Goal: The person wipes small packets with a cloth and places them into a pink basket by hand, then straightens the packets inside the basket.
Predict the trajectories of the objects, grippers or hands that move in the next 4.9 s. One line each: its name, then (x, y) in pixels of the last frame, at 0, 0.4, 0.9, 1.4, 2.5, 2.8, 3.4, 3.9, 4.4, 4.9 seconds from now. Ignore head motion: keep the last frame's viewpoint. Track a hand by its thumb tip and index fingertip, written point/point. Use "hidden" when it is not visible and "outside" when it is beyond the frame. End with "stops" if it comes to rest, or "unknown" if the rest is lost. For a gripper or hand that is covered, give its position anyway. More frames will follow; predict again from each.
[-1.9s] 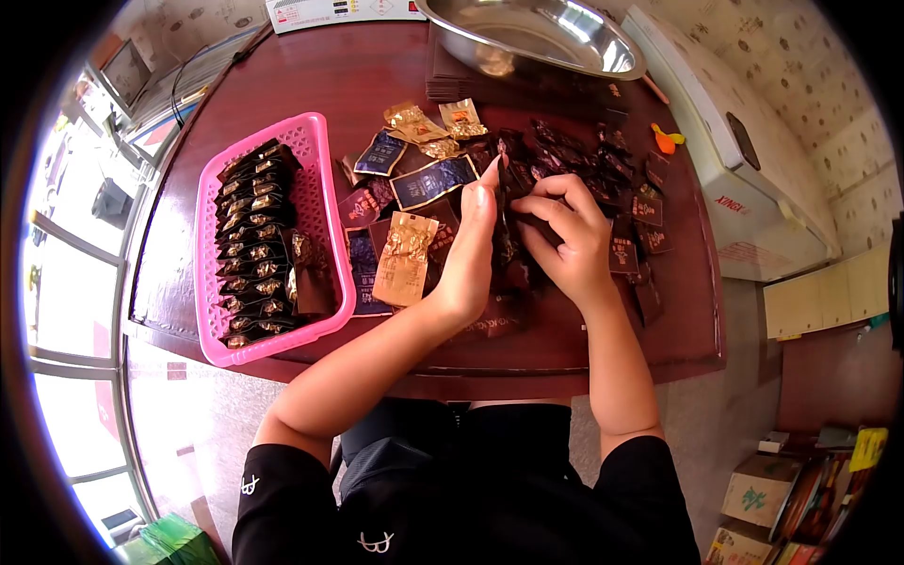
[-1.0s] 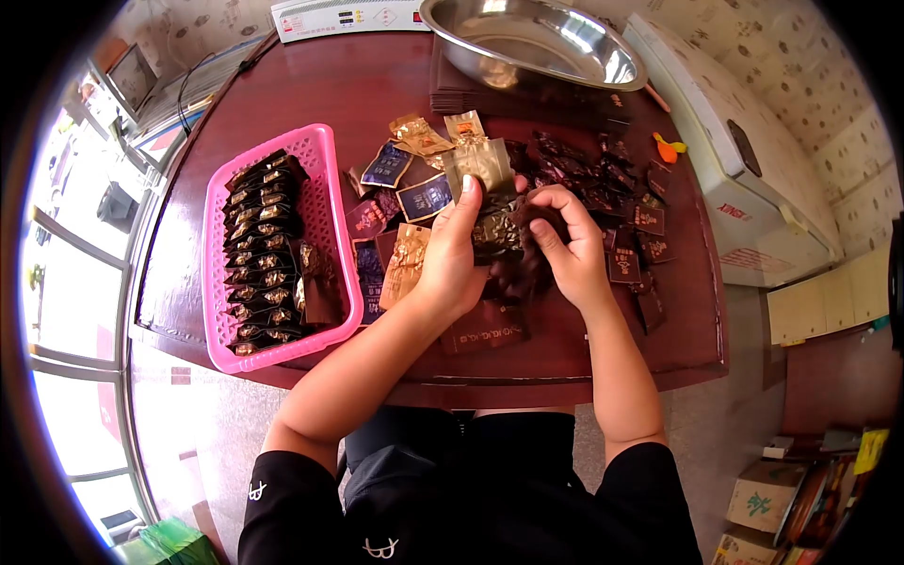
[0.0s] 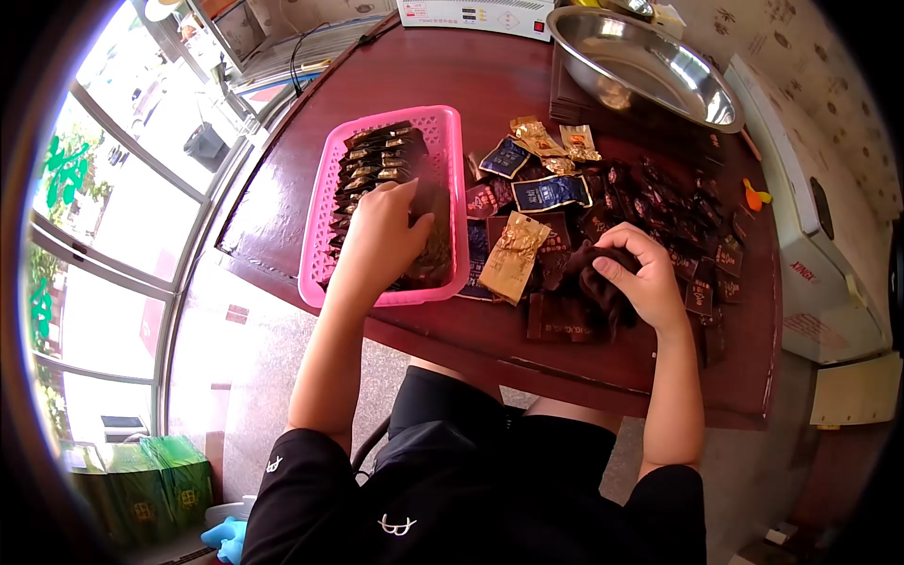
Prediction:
dark brown cloth: (599, 278) (598, 279) (591, 282) (589, 282) (600, 282) (605, 280) (655, 200) (681, 203) (604, 219) (660, 208)
dark olive-gold foil packet: hidden hidden hidden hidden hidden hidden (640, 165) (658, 241) (629, 193) (616, 186)
left hand: (429, 218)/(415, 199) (435, 242)/(439, 209) (438, 234)/(443, 206) (429, 275)/(440, 225) (492, 182)/(502, 136) (527, 182)/(546, 134) (616, 183)/(639, 178) (647, 224)/(664, 231) (602, 190)/(642, 188) (592, 168)/(632, 166)
right hand: (594, 262)/(601, 251) (591, 267)/(599, 254) (589, 271)/(596, 257) (587, 273)/(594, 259) (585, 273)/(593, 257) (595, 272)/(603, 257) (628, 231)/(638, 185) (690, 207)/(702, 188) (604, 245)/(609, 208) (655, 226)/(658, 198)

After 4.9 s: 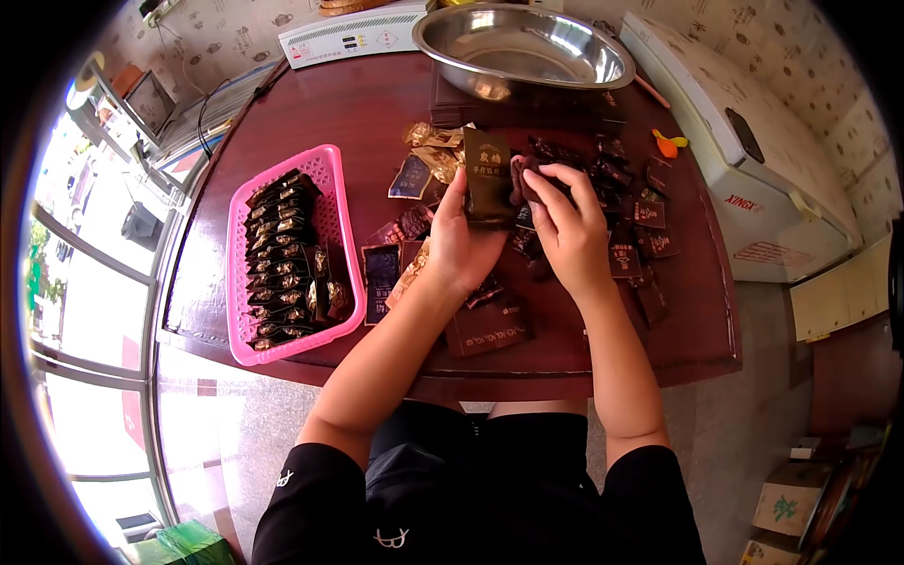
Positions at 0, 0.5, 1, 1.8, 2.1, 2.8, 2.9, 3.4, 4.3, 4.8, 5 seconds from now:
dark brown cloth: (534, 186) (518, 230) (529, 228) (517, 250) (579, 191) (499, 226) (500, 231) (526, 227) (560, 213) (525, 252) (555, 213)
dark olive-gold foil packet: (487, 178) (504, 186) (516, 198) (513, 194) (532, 227) (509, 181) (502, 181) (478, 180) (515, 207) (498, 189) (517, 207)
left hand: (458, 167)/(501, 152) (487, 171)/(502, 157) (510, 183)/(517, 167) (505, 184)/(513, 165) (534, 208)/(545, 189) (486, 170)/(515, 181) (484, 170)/(512, 176) (465, 165)/(492, 163) (519, 191)/(522, 187) (498, 174)/(507, 175) (517, 190)/(520, 188)
right hand: (537, 206)/(527, 177) (526, 235)/(516, 214) (536, 228)/(530, 206) (522, 249)/(511, 227) (579, 191)/(582, 167) (503, 252)/(483, 237) (500, 254)/(478, 239) (538, 230)/(524, 210) (557, 206)/(556, 181) (530, 234)/(521, 215) (550, 212)/(547, 187)

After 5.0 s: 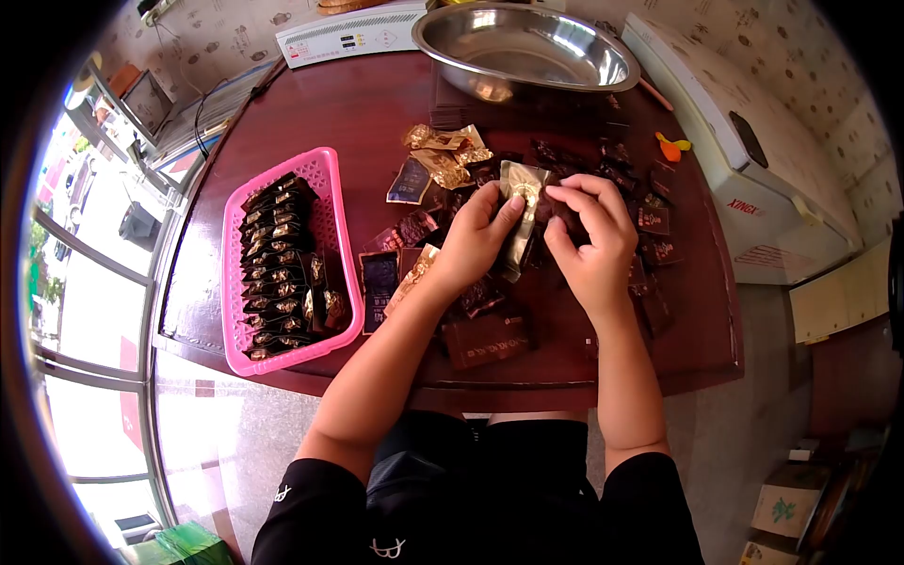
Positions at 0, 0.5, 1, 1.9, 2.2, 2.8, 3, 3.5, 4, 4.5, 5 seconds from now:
dark brown cloth: (561, 223) (513, 272) (528, 269) (609, 213) (509, 230) (624, 215) (554, 230) (625, 207) (629, 222) (576, 243) (571, 242)
dark olive-gold foil packet: (520, 215) (472, 201) (473, 175) (550, 230) (509, 180) (561, 235) (520, 205) (598, 249) (576, 306) (301, 291) (315, 268)
left hand: (520, 197)/(523, 195) (458, 164)/(506, 174) (458, 162)/(492, 159) (507, 201)/(558, 209) (480, 194)/(524, 189) (523, 213)/(567, 212) (495, 198)/(533, 185) (581, 275)/(592, 231) (556, 293)/(565, 274) (295, 273)/(305, 268) (310, 256)/(318, 241)
right hand: (556, 222)/(552, 196) (518, 270)/(504, 254) (525, 240)/(514, 221) (633, 190)/(616, 168) (510, 230)/(504, 196) (663, 189)/(652, 158) (559, 225)/(554, 181) (650, 195)/(636, 160) (659, 206)/(643, 152) (612, 219)/(592, 158) (611, 195)/(578, 162)

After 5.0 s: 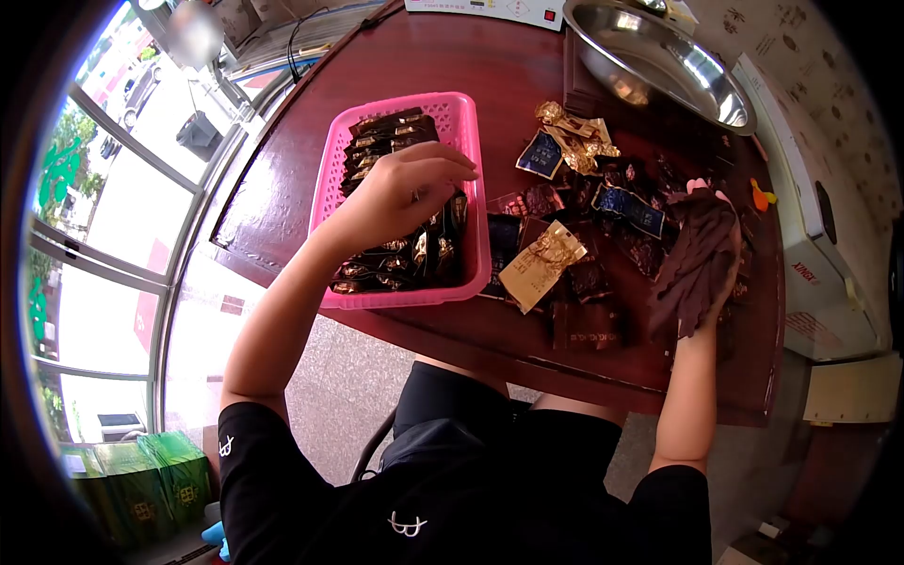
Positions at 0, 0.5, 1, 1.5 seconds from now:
dark brown cloth: (694, 261) (682, 266) (662, 274) (582, 315)
pink plastic basket: (403, 202) (403, 202) (398, 199) (433, 185)
left hand: (453, 199)/(469, 186) (459, 227)/(457, 188) (488, 261)/(466, 209) (469, 285)/(484, 239)
right hand: (739, 232)/(716, 193) (722, 226)/(700, 192) (692, 229)/(664, 201) (559, 313)/(552, 300)

